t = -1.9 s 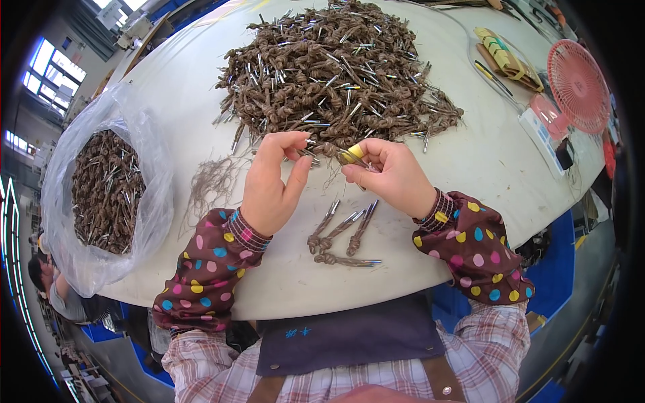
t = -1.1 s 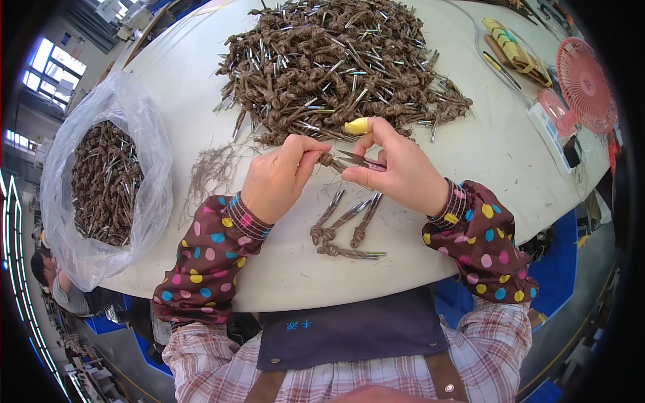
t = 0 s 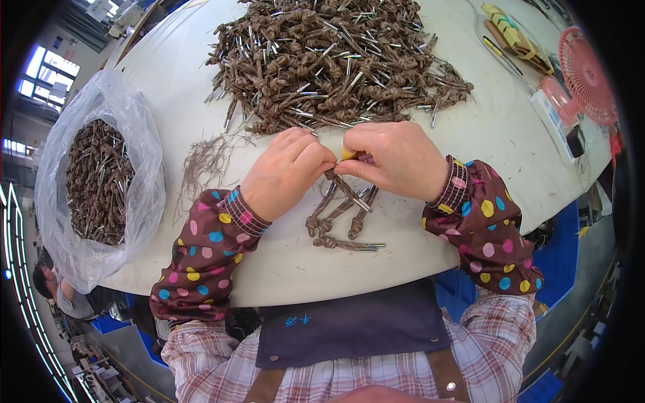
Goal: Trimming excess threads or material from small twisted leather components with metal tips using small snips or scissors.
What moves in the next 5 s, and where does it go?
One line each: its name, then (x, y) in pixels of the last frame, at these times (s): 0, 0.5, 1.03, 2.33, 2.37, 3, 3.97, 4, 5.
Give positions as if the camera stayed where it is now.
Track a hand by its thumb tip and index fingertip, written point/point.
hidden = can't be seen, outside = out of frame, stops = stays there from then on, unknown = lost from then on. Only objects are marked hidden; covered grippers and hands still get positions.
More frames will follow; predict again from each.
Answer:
small metal thread snips: (361, 157) (363, 156) (363, 137) (365, 137) (366, 137) (381, 130) (375, 155) (368, 149) (367, 137)
knotted brown cord with metal tips: (345, 187) (346, 186) (321, 150) (332, 174) (333, 174) (317, 144) (322, 151) (321, 153) (340, 161)
left hand: (330, 165)/(326, 158) (330, 165)/(328, 161) (301, 140)/(298, 139) (316, 172)/(316, 171) (318, 172)/(318, 172) (312, 147)/(318, 149) (321, 160)/(322, 160) (320, 161)/(322, 161) (322, 174)/(334, 158)
right hand: (341, 168)/(362, 155) (344, 170)/(359, 156) (340, 149)/(351, 143) (347, 155)/(354, 145) (347, 155)/(354, 144) (356, 142)/(369, 122) (343, 164)/(361, 152) (345, 159)/(361, 147) (346, 158)/(341, 145)

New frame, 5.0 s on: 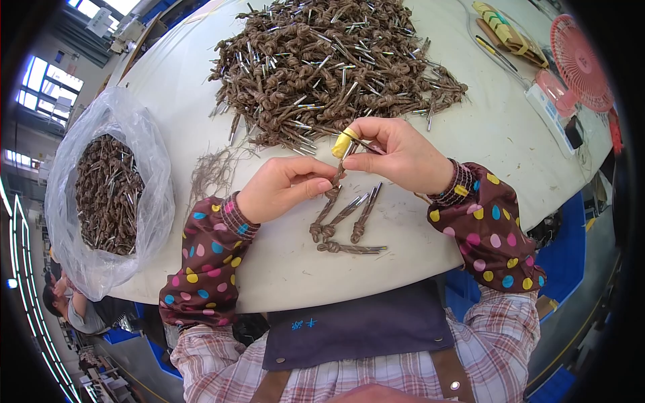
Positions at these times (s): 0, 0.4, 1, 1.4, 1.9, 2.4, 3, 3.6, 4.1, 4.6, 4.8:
small metal thread snips: (365, 144) (376, 131) (376, 127) (379, 135) (359, 160) (352, 169) (371, 133) (354, 144) (345, 156) (361, 140) (375, 130)
knotted brown cord with metal tips: (341, 169) (347, 166) (345, 164) (340, 173) (324, 147) (332, 155) (325, 156) (328, 154) (327, 160) (329, 149) (346, 138)
left hand: (324, 182)/(335, 166) (297, 149)/(297, 145) (316, 172)/(322, 164) (322, 171)/(328, 173) (315, 158)/(316, 155) (324, 166)/(323, 159) (287, 133)/(296, 128) (318, 166)/(325, 145) (323, 170)/(330, 152) (305, 148)/(319, 149) (284, 145)/(287, 133)
right hand: (346, 165)/(340, 153) (355, 155)/(350, 143) (358, 150)/(348, 138) (352, 155)/(341, 133) (342, 169)/(355, 154) (340, 176)/(357, 163) (351, 149)/(357, 139) (347, 158)/(361, 135) (346, 165)/(360, 153) (350, 154)/(356, 142) (356, 140)/(358, 138)

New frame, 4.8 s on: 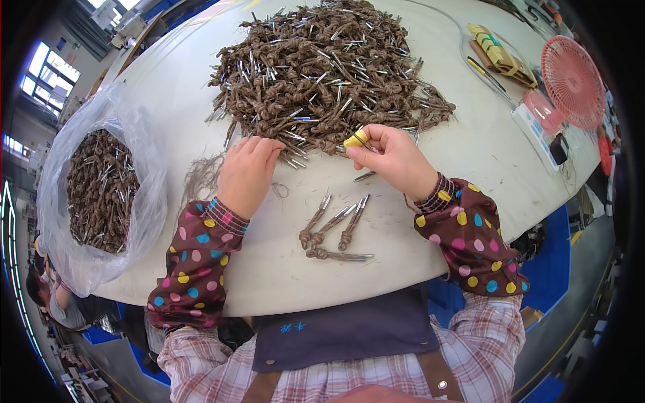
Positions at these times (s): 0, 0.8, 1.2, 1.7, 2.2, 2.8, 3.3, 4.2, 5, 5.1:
small metal thread snips: (366, 144) (374, 163) (361, 134) (381, 148) (358, 162) (348, 164) (341, 172) (348, 158) (342, 167) (343, 167)
knotted brown cord with metal tips: (339, 150) (324, 224) stops
knotted brown cord with metal tips: (367, 175) (367, 171) (338, 154) (331, 159) (327, 165) (320, 168) (318, 165) (316, 161) (320, 173) (321, 172)
left hand: (278, 153)/(282, 143) (283, 178)/(293, 171) (334, 188)/(339, 163) (304, 171)/(309, 174) (299, 170)/(302, 152) (296, 166)/(295, 162) (294, 163)/(293, 159) (293, 165)/(288, 160) (291, 169)/(296, 156) (295, 170)/(298, 162)
right hand: (347, 153)/(349, 151) (379, 170)/(370, 154) (340, 147)/(339, 126) (353, 154)/(357, 128) (344, 170)/(349, 163) (329, 176)/(330, 173) (325, 181)/(339, 160) (329, 167)/(342, 148) (329, 179)/(339, 165) (327, 180)/(337, 165)

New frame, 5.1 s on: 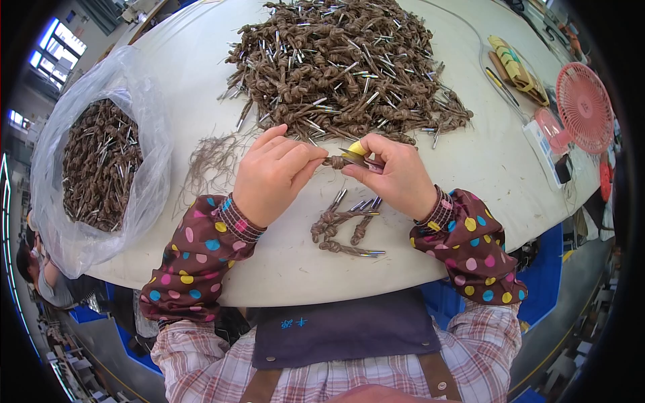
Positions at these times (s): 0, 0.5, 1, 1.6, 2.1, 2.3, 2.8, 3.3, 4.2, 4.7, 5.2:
small metal thread snips: (363, 160) (353, 167) (353, 165) (329, 157) (355, 151) (356, 147) (354, 150) (353, 150) (362, 163) (355, 163) (370, 148)
knotted brown cord with metal tips: (341, 163) (331, 161) (325, 153) (323, 158) (328, 144) (331, 141) (334, 156) (339, 171) (328, 158) (327, 162) (339, 173)
left hand: (315, 158)/(319, 150) (310, 151)/(308, 148) (310, 151)/(305, 146) (313, 153)/(309, 148) (301, 139)/(301, 132) (324, 158)/(306, 127) (305, 145)/(310, 138) (308, 153)/(311, 148) (301, 148)/(299, 137) (315, 168)/(327, 153) (319, 179)/(319, 176)
right hand: (346, 171)/(356, 158) (340, 175)/(349, 162) (338, 175)/(356, 152) (338, 168)/(352, 162) (338, 163)/(350, 149) (339, 159)/(350, 152) (337, 161)/(340, 162) (337, 159)/(357, 144) (346, 175)/(358, 159) (352, 170)/(359, 156) (353, 163)/(357, 146)

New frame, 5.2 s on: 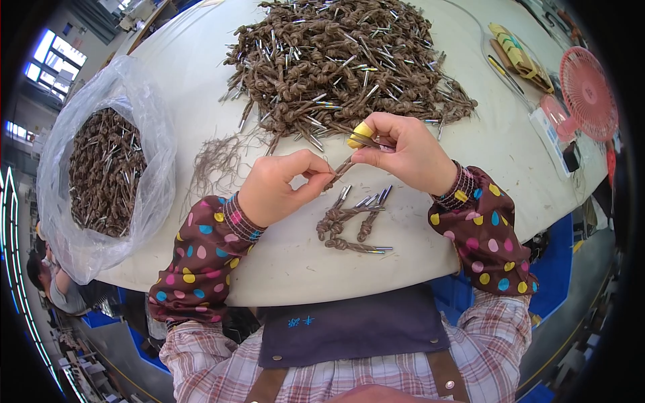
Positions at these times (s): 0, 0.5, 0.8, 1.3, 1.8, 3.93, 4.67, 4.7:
small metal thread snips: (371, 142) (368, 139) (355, 171) (361, 173) (362, 173) (377, 142) (349, 178) (349, 178)
knotted brown cord with metal tips: (341, 169) (325, 162) (319, 156) (323, 159) (326, 162) (338, 164) stops
left hand: (320, 176)/(320, 174) (321, 166)/(324, 169) (316, 161)/(321, 160) (321, 166)/(324, 164) (323, 171)/(323, 167) (320, 168)/(326, 171) (320, 171)/(319, 167) (320, 171)/(319, 167)
right hand: (354, 158)/(358, 141) (354, 155)/(368, 124) (339, 177)/(355, 167) (340, 177)/(358, 170) (339, 182)/(355, 172) (354, 153)/(343, 125) (337, 184)/(360, 173) (337, 185)/(360, 173)

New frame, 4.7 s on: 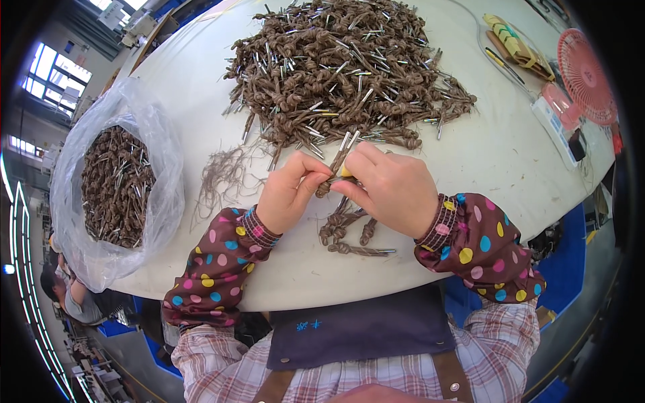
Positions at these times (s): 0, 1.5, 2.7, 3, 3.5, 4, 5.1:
small metal thread snips: (349, 179) (364, 148) (353, 171) (356, 165) (349, 168) (367, 149) (372, 194)
knotted brown cord with metal tips: (335, 165) (332, 163) (326, 169) (327, 170) (329, 170) (334, 167) (350, 213)
left hand: (322, 174)/(321, 170) (321, 176)/(328, 154) (326, 179)/(332, 159) unknown
right hand: (338, 187)/(360, 174) (353, 160)/(367, 132) (347, 180)/(358, 155) (350, 175)/(364, 157) (349, 175)/(362, 163) (351, 161)/(359, 143) (366, 213)/(363, 184)

